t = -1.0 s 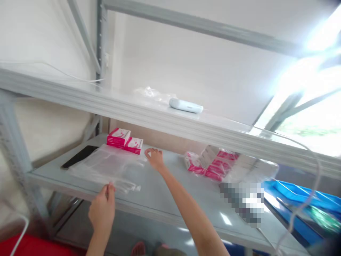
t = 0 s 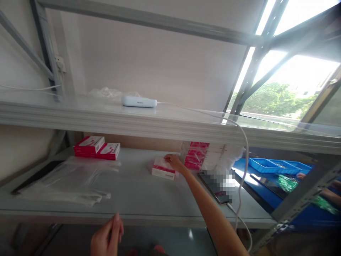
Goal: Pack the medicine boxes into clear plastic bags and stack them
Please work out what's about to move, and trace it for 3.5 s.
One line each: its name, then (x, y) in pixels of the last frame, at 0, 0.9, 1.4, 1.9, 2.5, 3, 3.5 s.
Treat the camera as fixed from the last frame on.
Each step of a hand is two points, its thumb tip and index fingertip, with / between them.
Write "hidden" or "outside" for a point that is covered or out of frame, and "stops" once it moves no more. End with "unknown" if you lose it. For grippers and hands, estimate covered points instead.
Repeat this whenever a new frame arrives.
pink and white medicine box: (164, 169) (158, 198) (151, 195) (151, 195) (151, 191) (151, 195) (152, 189)
clear plastic bag: (163, 166) (161, 203) (152, 205) (154, 214) (157, 221) stops
right hand: (168, 160)/(164, 160) (178, 186)/(174, 175) (163, 199)/(160, 200) (175, 199)/(171, 191) (170, 193)/(166, 186) (147, 203)/(145, 174) (148, 191)/(150, 169)

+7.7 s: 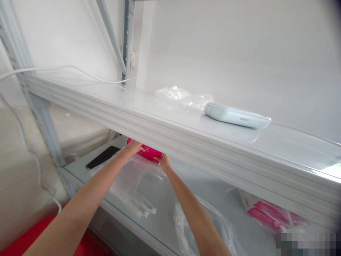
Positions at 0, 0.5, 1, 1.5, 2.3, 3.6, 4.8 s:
clear plastic bag: (205, 228) (205, 228) (205, 228) outside outside outside (222, 255)

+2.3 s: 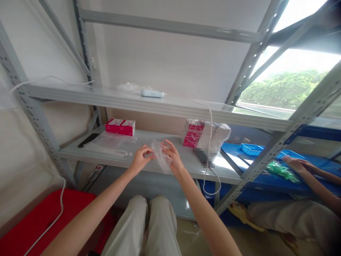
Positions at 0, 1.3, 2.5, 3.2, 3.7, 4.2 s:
clear plastic bag: (161, 156) (147, 164) (162, 154) (162, 154) stops
left hand: (157, 156)/(153, 155) (137, 146)/(135, 147) (145, 150)/(143, 154) (159, 153)/(156, 158) (146, 157)/(142, 160) unknown
right hand: (163, 150)/(165, 141) (173, 160)/(176, 152) (176, 152)/(178, 148) (163, 156)/(161, 154) (177, 156)/(179, 158) (178, 160)/(179, 160)

